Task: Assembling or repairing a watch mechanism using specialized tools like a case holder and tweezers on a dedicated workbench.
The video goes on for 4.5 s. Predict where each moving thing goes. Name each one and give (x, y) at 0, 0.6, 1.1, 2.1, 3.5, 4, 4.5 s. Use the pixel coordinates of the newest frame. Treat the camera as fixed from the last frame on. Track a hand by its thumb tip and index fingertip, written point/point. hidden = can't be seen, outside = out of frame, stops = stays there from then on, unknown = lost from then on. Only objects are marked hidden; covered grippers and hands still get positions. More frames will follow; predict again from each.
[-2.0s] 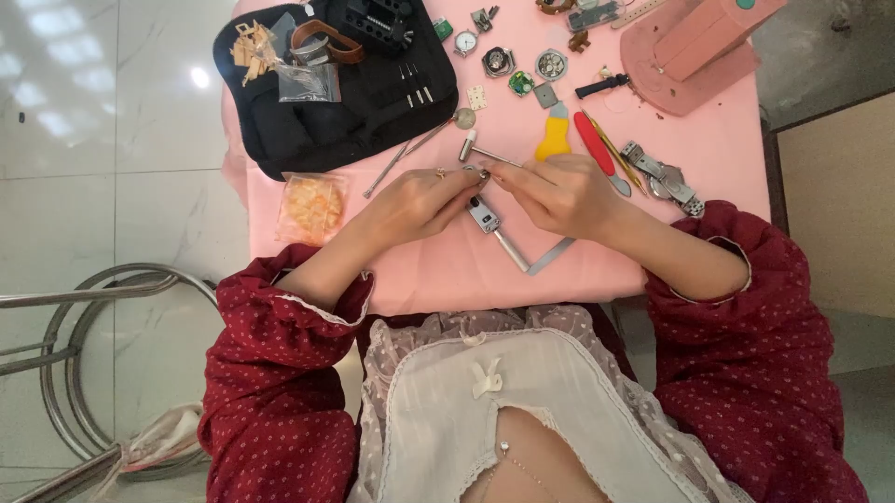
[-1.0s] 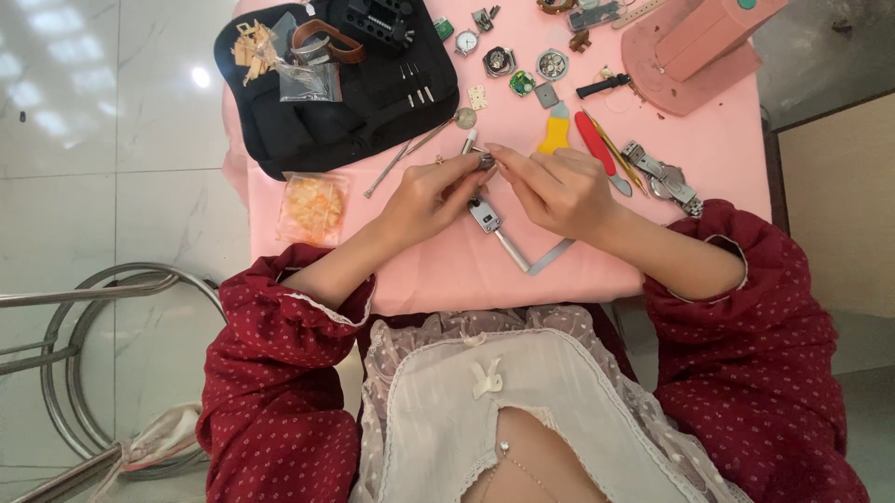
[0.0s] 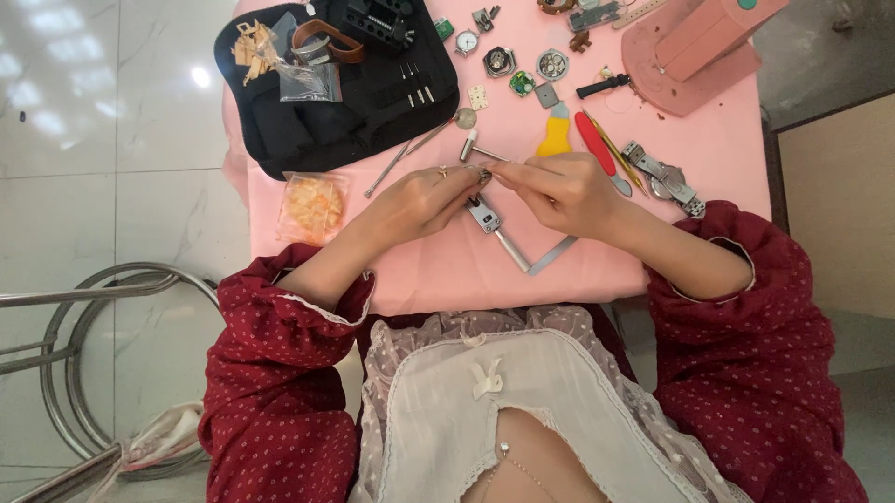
left hand: (473, 191)/(481, 180) (477, 184)/(487, 167) (480, 191)/(484, 180) (489, 192)/(499, 178) (484, 200)/(477, 196) (486, 176)/(482, 177) (483, 186)/(469, 192)
right hand: (510, 175)/(491, 169) (510, 169)/(493, 158) (508, 176)/(493, 161) (509, 175)/(490, 157) (504, 181)/(490, 188) (502, 174)/(488, 158) (505, 174)/(491, 172)

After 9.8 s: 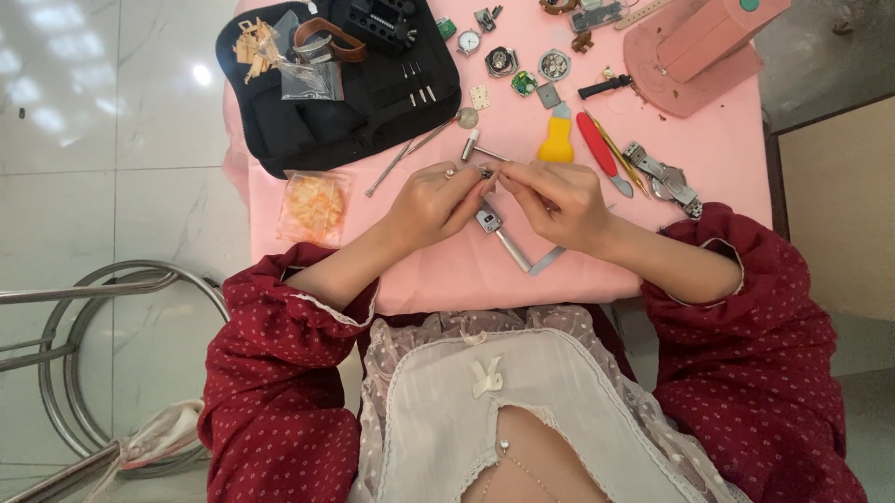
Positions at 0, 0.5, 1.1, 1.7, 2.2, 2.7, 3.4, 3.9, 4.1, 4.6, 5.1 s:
short metal watch band segment: (487, 173) (473, 162) (475, 164) (477, 167) (478, 167) (478, 167) (479, 169) (479, 169) (478, 169) (478, 169) (476, 153)
left hand: (483, 184)/(478, 189) (477, 175)/(480, 181) (480, 173)/(478, 181) (478, 177)/(473, 180) (477, 177)/(474, 179) (477, 179)/(473, 180) (477, 180)/(473, 181) (478, 179)/(474, 180) (477, 180)/(473, 181) (480, 180)/(473, 182) (474, 165)/(489, 163)
right hand: (503, 174)/(493, 167) (505, 170)/(497, 155) (507, 163)/(504, 161) (499, 166)/(497, 163) (501, 169)/(498, 166) (498, 170)/(495, 167) (498, 171)/(495, 168) (498, 172)/(494, 167) (498, 172)/(494, 167) (498, 171)/(493, 167) (526, 153)/(500, 130)

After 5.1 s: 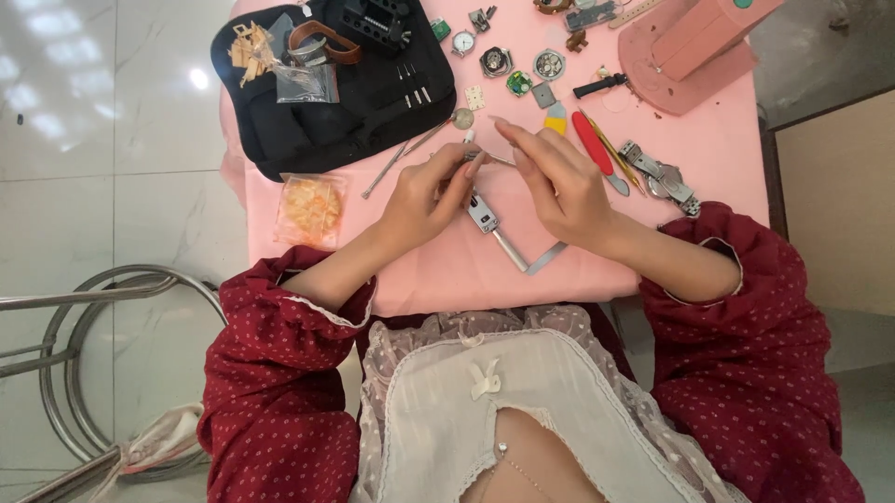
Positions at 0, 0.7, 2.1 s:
short metal watch band segment: (471, 154) (478, 151) (494, 191)
left hand: (469, 166)/(484, 164) (470, 166)/(489, 175) (484, 202)/(487, 195)
right hand: (520, 153)/(494, 130) (497, 167)/(484, 152) (511, 180)/(519, 201)

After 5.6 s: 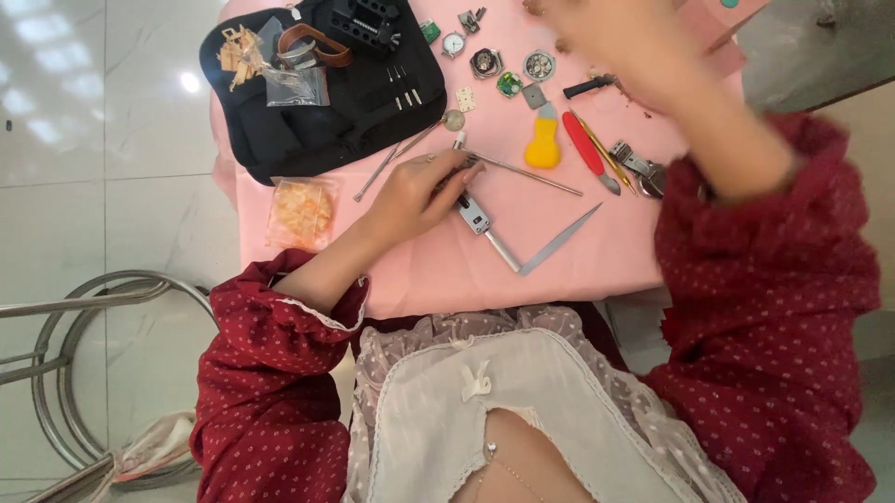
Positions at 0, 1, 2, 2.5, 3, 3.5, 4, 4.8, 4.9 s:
short metal watch band segment: (468, 161) (462, 168) hidden hidden (450, 241) (450, 241) (472, 210) stops
thin metal pin tool: hidden (477, 167) (468, 187) (451, 207) (458, 214) (471, 216) (486, 194) (491, 189) (492, 189)
silver watch case opener wrench: (478, 221) (478, 221) (478, 221) (478, 221) (478, 221) (500, 213) (510, 193) stops
left hand: (468, 174)/(467, 173) (469, 179)/(476, 162) (338, 352)/(340, 283) (222, 439)/(252, 425) (321, 320)/(383, 294) (452, 196)/(432, 217) (476, 229)/(463, 204) (459, 216)/(451, 205) (454, 217)/(446, 211)
right hand: (507, 37)/(522, 31) (472, 174)/(474, 163) (466, 186)/(478, 181) (437, 220)/(442, 212) (442, 226)/(455, 218) (457, 228)/(465, 210) (481, 206)/(478, 174) (480, 198)/(488, 177) (480, 199)/(489, 178)

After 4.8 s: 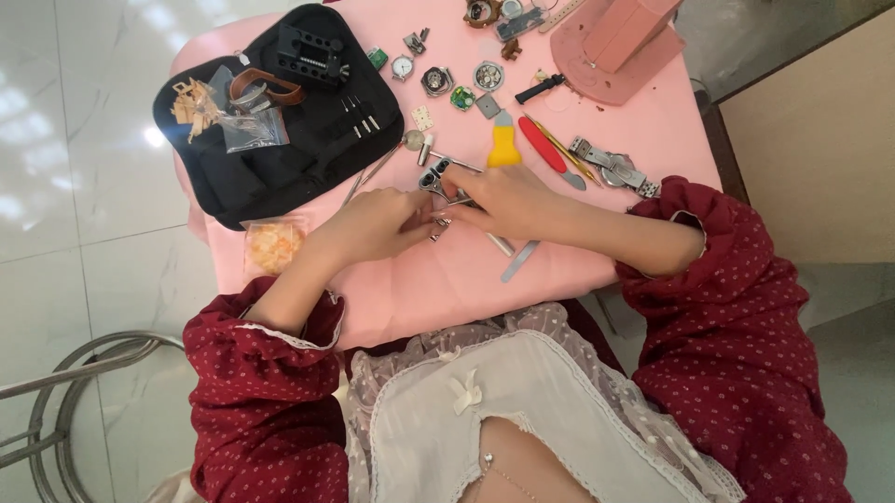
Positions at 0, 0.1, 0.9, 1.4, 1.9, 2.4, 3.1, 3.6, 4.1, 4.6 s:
short metal watch band segment: (439, 228) (439, 224) (434, 221) (422, 226) (416, 225) (418, 225) (420, 226) (423, 230) stops
left hand: (430, 233)/(421, 223) (425, 235)/(417, 230) (423, 242)/(416, 217) (414, 240)/(407, 213) (404, 234)/(411, 210) (411, 228)/(409, 209) (410, 224)/(410, 206) (409, 222)/(410, 208) (410, 217)/(409, 211) (407, 223)/(397, 215)
right hand: (448, 213)/(453, 191) (448, 214)/(454, 192) (445, 228)/(450, 196) stops

